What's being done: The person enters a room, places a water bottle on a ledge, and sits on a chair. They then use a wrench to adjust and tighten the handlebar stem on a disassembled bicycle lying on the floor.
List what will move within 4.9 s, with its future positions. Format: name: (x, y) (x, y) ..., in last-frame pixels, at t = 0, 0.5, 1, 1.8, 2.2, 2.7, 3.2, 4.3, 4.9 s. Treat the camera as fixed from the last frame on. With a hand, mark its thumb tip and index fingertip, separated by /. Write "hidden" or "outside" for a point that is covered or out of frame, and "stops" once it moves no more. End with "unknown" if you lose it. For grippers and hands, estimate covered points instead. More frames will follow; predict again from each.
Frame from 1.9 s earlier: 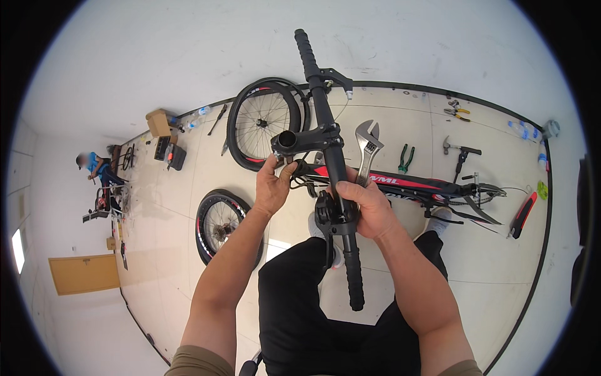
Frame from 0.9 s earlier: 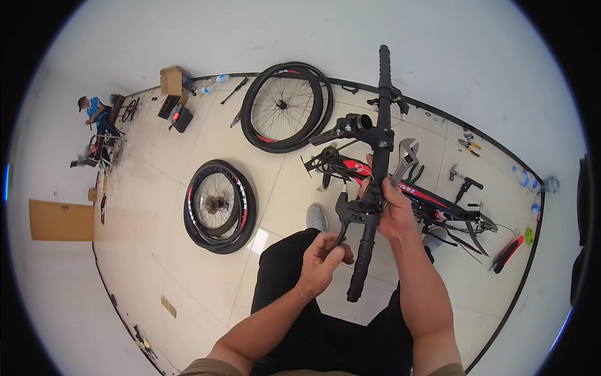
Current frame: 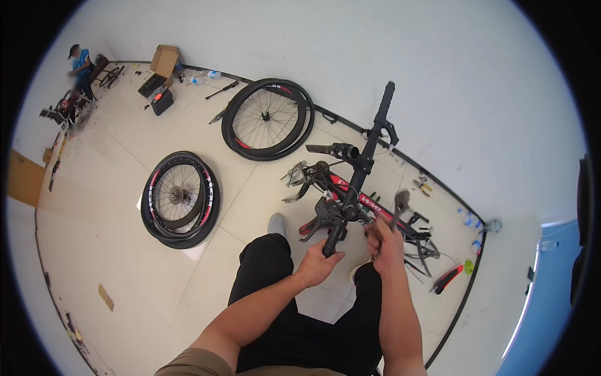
black bicycle handlebar with stem: (362, 166) (365, 168) (364, 171) (365, 171) (365, 166) (362, 173) (362, 176) (359, 181) (358, 182)
silver adjustable wrench: (395, 218) (417, 301) (420, 305) (420, 302) (419, 301) (420, 301) (421, 300) (420, 301) (416, 282)
left hand: (343, 254)/(334, 254) (342, 248)/(333, 236) (340, 245)/(332, 238) (342, 251)/(339, 244) (345, 249)/(341, 243) (346, 250)/(342, 246) (347, 249)/(344, 246) (341, 247)/(336, 242) (341, 244)/(337, 237)
right hand: (381, 219)/(377, 213) (414, 290)/(413, 284) (418, 291)/(416, 286) (418, 288)/(414, 284) (418, 289)/(415, 284) (418, 290)/(414, 285) (418, 289)/(416, 284) (417, 290)/(414, 285) (407, 274)/(405, 266)

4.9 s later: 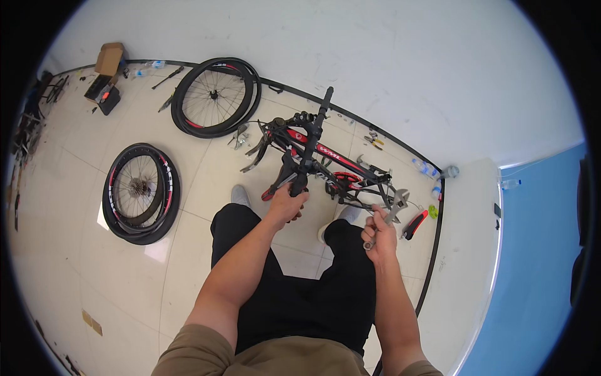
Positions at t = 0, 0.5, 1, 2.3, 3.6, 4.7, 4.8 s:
silver adjustable wrench: (387, 219) (336, 177) (330, 173) (323, 168) stops
left hand: (307, 195)/(301, 191) (299, 175)/(295, 184) (290, 166)/(297, 190) (303, 200)/(294, 192) (302, 186)/(298, 161) (297, 151)/(300, 164) (296, 151)/(302, 163)
right hand: (377, 213)/(373, 207) (326, 175)/(322, 172) (321, 169)/(315, 166) (316, 161)/(312, 168) stops

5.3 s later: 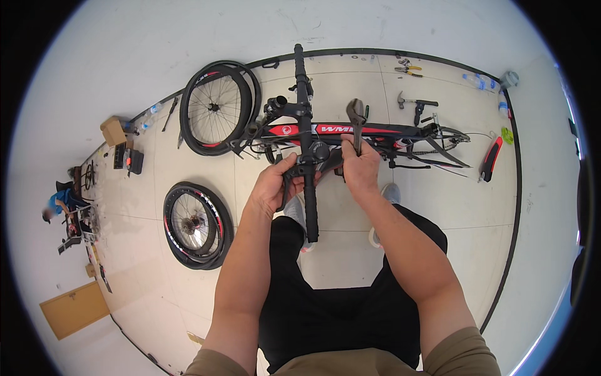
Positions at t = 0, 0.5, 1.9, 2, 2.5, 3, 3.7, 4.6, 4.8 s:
silver adjustable wrench: (358, 134) (302, 160) (330, 144) (332, 145) (333, 143) (330, 140) (333, 140) (350, 183) (343, 196)
right hand: (340, 141)/(338, 138) (303, 163)/(308, 152) (317, 166)/(322, 162) (316, 165)/(322, 160) (316, 166)/(326, 144) (326, 165)/(329, 141) (335, 161)/(329, 137) (344, 165)/(341, 165) (339, 175)/(336, 168)

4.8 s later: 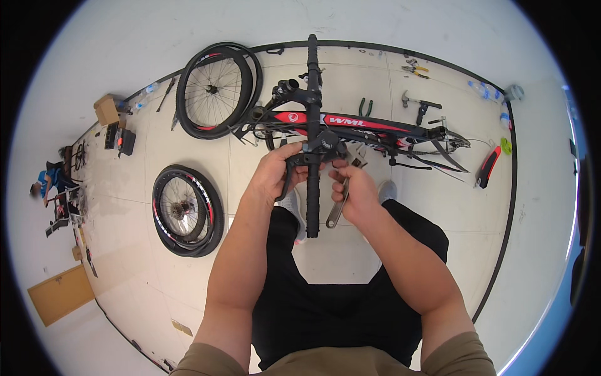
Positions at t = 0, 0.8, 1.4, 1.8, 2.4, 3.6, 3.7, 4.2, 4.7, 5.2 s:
silver adjustable wrench: (345, 191) (349, 158) (345, 164) (344, 165) (344, 165) (344, 165) (344, 165) (343, 165) (346, 162) (346, 160)
right hand: (343, 169)/(339, 161) (344, 132)/(339, 142) (342, 146)/(335, 145) (340, 146)/(337, 145) (339, 146)/(336, 145) (340, 147)/(340, 146) (340, 146)/(340, 146) (340, 145)/(337, 146) (349, 132)/(339, 142) (342, 134)/(337, 141)

